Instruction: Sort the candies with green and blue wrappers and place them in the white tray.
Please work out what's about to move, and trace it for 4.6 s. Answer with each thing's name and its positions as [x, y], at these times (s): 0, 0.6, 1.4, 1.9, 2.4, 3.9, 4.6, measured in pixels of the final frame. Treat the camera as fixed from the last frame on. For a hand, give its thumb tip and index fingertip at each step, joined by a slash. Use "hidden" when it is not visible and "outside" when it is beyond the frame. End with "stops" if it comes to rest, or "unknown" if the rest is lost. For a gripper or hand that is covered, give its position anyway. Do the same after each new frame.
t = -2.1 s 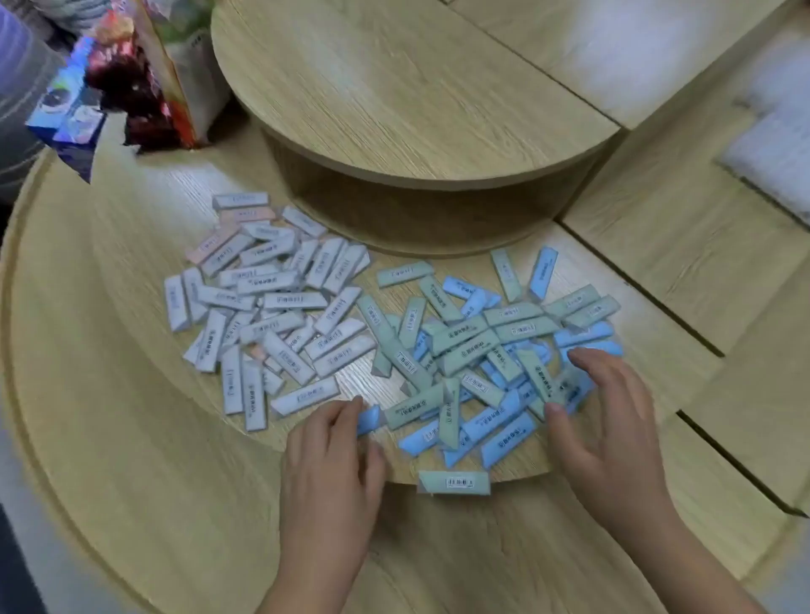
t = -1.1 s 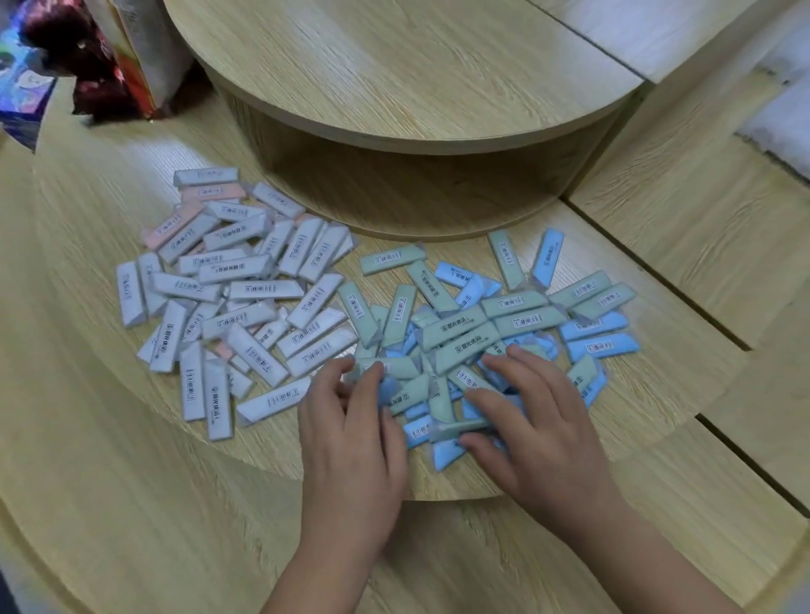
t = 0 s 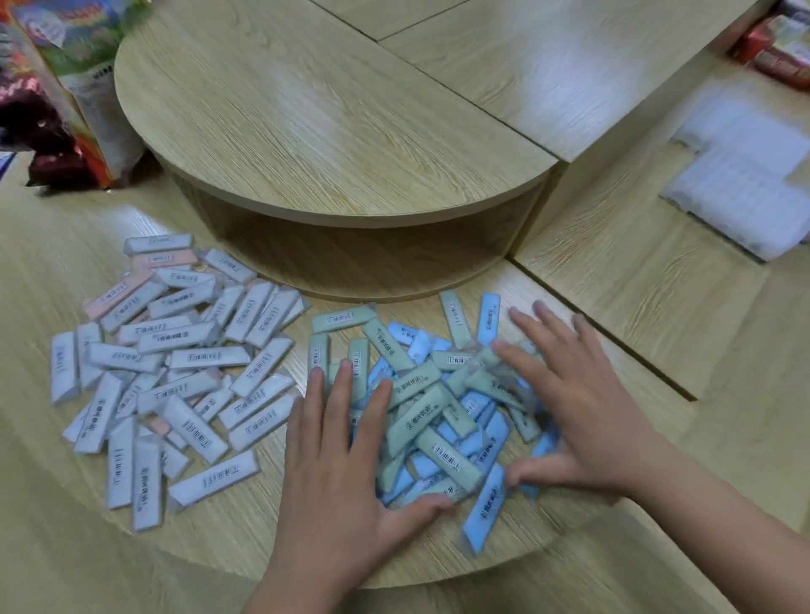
bunch of green and blue candies: [437, 405] [442, 391] [429, 373] [422, 352] [436, 338] [509, 313] outside
left hand: [448, 491]/[386, 382] [459, 426]/[418, 371] [436, 389]/[414, 351] [432, 372]/[415, 324] [453, 374]/[452, 321] [559, 364]/[556, 302] outside
right hand: [492, 463]/[488, 335] [463, 384]/[493, 327] [463, 366]/[451, 341] [458, 349]/[436, 319] [458, 349]/[442, 302] [547, 333]/[512, 277] outside

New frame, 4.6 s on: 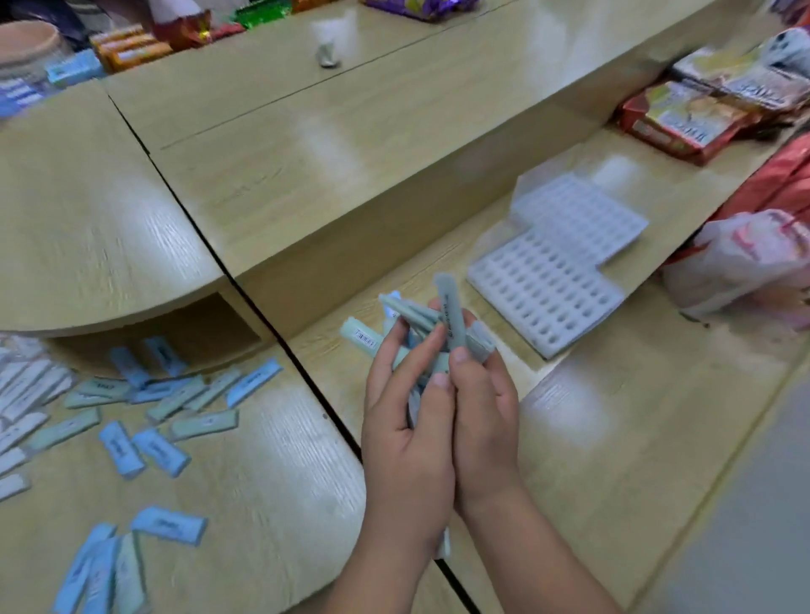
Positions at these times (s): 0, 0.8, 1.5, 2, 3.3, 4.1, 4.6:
bunch of green and blue candies: [424, 342] [459, 279] [418, 289] [437, 298] stops
green wrapped candy: hidden hidden hidden hidden [386, 329] [494, 178] [486, 186]
green wrapped candy: hidden hidden hidden hidden [478, 339] [538, 154] [524, 170]
left hand: [443, 377]/[460, 332] [484, 302]/[476, 269] [435, 295]/[413, 264] [444, 295]/[398, 280] [396, 354]/[371, 329] [492, 191]/[487, 169] [482, 195]/[476, 181]
right hand: [446, 353]/[427, 309] [477, 289]/[449, 267] [440, 276]/[414, 265] [449, 277]/[425, 254] [492, 345]/[483, 330] [538, 156]/[536, 142] [529, 171]/[524, 163]

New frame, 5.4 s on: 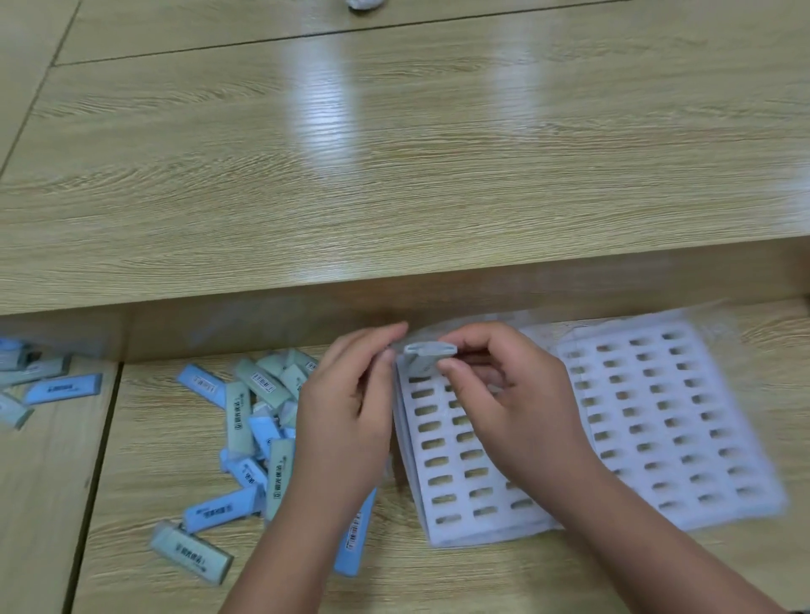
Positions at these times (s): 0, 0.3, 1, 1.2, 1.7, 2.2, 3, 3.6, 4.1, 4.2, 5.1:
green wrapped candy: [405, 351] [416, 334] stops
green wrapped candy: [276, 432] [276, 432] [276, 432] [278, 419] [307, 422] [428, 367] [422, 367] stops
green wrapped candy: [238, 418] [238, 418] [238, 418] [237, 409] [202, 426] [362, 407] [401, 380] [438, 379] [416, 387] stops
left hand: [388, 351]/[407, 322] [389, 350]/[396, 320] [207, 461]/[195, 440] [225, 403]/[216, 409] [199, 407]/[204, 396] [351, 399]/[353, 391] [378, 378]/[376, 368] [394, 397]/[403, 375] [388, 394]/[406, 369] [386, 399]/[408, 380] [276, 418]/[275, 402]
right hand: [439, 361]/[435, 343] [436, 371]/[427, 353] [308, 468]/[304, 431] [325, 442]/[319, 425] [314, 435]/[315, 421] [446, 369]/[433, 364] [461, 374]/[451, 372] [470, 374]/[452, 343] [432, 398]/[435, 393] [437, 392]/[436, 384] [337, 379]/[316, 362]

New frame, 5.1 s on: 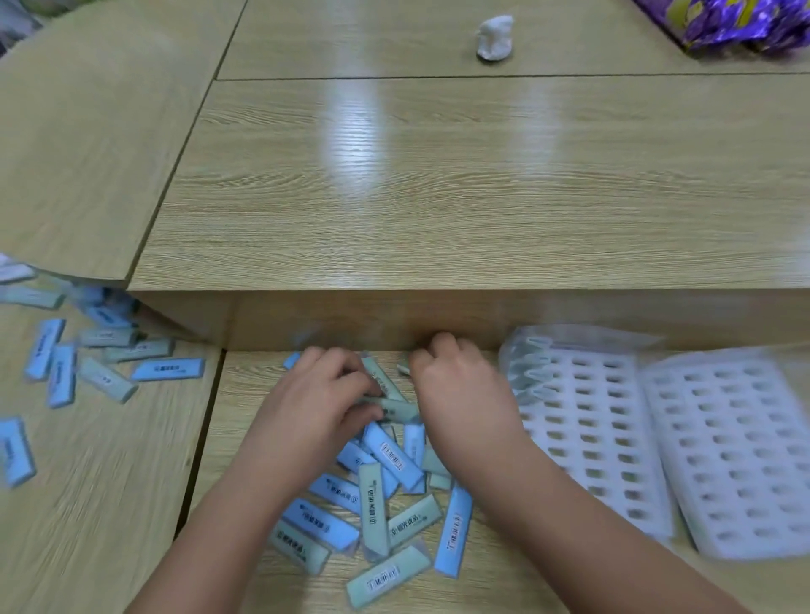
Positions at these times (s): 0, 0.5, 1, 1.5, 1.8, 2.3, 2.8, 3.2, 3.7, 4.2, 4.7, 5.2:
green wrapped candy: [406, 368] [627, 407] [560, 403] [553, 405] [537, 408] [530, 410] stops
green wrapped candy: [387, 409] [465, 387] [530, 399] [544, 418] [524, 418] [521, 428] [530, 426] stops
green wrapped candy: [437, 461] [437, 461] [437, 461] [437, 461] [437, 461] [437, 461] [437, 461] [437, 461] [436, 453] [580, 488] [592, 458] [546, 443]
green wrapped candy: [373, 509] [373, 509] [373, 509] [373, 509] [373, 509] [373, 509] [373, 509] [373, 509] [375, 498] [470, 453] [525, 469] [513, 458]
left hand: [379, 415]/[378, 400] [466, 420]/[467, 392] [526, 418]/[533, 410] [534, 427]/[549, 419] [521, 433]/[529, 443] [502, 434]/[503, 440] [517, 431]/[526, 414] [341, 488]/[342, 457] [400, 520]/[376, 508] [480, 471]/[473, 441] [514, 483]/[518, 463] [516, 472]/[504, 440]
right hand: [443, 383]/[421, 365] [634, 420]/[648, 386] [557, 412]/[556, 392] [569, 411]/[556, 393] [566, 421]/[541, 401] [538, 434]/[530, 409] [546, 429]/[544, 419] [454, 515]/[433, 484] [486, 520]/[464, 476] [589, 503]/[588, 491] [606, 471]/[608, 438] [566, 453]/[570, 433]

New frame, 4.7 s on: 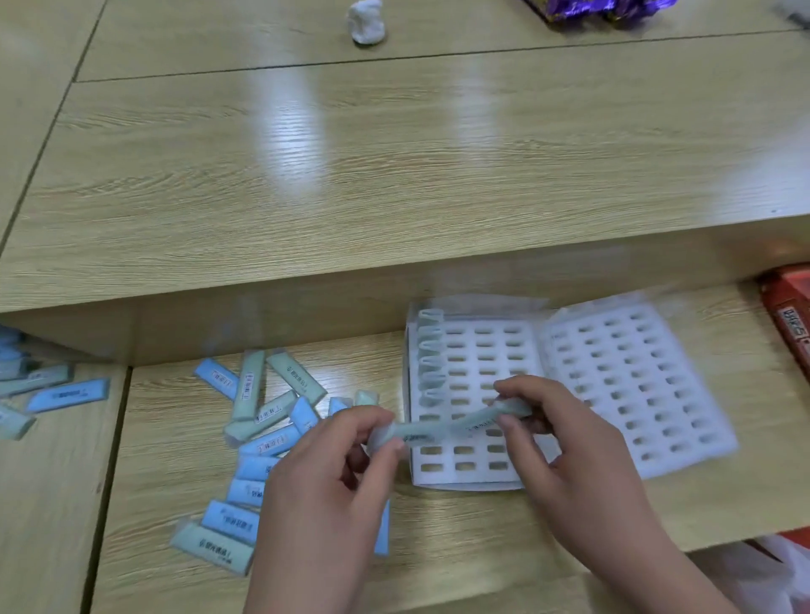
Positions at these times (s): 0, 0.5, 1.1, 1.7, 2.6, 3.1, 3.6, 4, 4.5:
green wrapped candy: [491, 414] [453, 408] [433, 409] [433, 405] [432, 412] stops
green wrapped candy: [411, 433] [405, 425] [414, 428] [422, 422] [440, 426] [432, 430] stops
green wrapped candy: [303, 511] [303, 511] [303, 511] [303, 511] [303, 511] [303, 511] [296, 504] [299, 507] [477, 444]
green wrapped candy: [288, 560] [288, 560] [288, 560] [288, 560] [288, 560] [288, 560] [288, 534] [293, 529] [367, 481]
left hand: [406, 448]/[406, 429] [408, 437]/[401, 410] [400, 430]/[397, 401] [405, 433]/[412, 401] [432, 443]/[430, 421] [290, 555]/[279, 521] [292, 550]/[291, 520] [303, 554]/[302, 515] [377, 477]/[369, 458]
right hand: [496, 423]/[488, 392] [464, 413]/[461, 394] [465, 411]/[441, 378] [454, 409]/[445, 392] [457, 411]/[446, 400] [344, 565]/[345, 509] [364, 538]/[343, 497] [342, 519]/[332, 499] [482, 462]/[490, 399]

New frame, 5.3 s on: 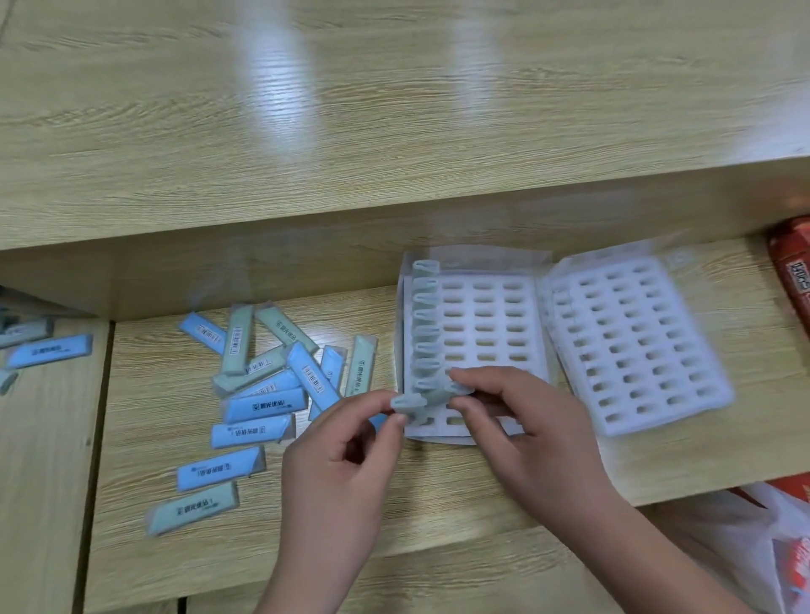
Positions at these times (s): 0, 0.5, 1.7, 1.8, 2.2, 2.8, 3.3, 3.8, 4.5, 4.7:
green wrapped candy: [445, 391] [435, 392] [428, 404] stops
green wrapped candy: [409, 404] [413, 406] [429, 420] stops
green wrapped candy: [361, 366] [361, 366] [364, 346] [360, 340] [384, 366] [446, 430] [502, 278] [464, 266] hidden hidden
green wrapped candy: [192, 508] [192, 508] [205, 501] [206, 498] [205, 506] [349, 435] [427, 287] [408, 284] [442, 278] [480, 251]
left hand: [406, 421]/[406, 401] [404, 414]/[415, 401] [194, 509]/[172, 473] [199, 521]/[184, 496] [196, 536]/[201, 506] [347, 481]/[346, 439] [437, 289]/[433, 250] [405, 279]/[415, 263] [432, 283]/[437, 274] [422, 284]/[423, 264]
right hand: [459, 397]/[452, 364] [449, 403]/[439, 368] [367, 408]/[346, 314] [359, 409]/[344, 315] [355, 419]/[341, 330] [461, 454]/[457, 432] [522, 275]/[529, 250] [484, 258]/[489, 240] [477, 271]/[469, 239] [507, 248]/[527, 214]

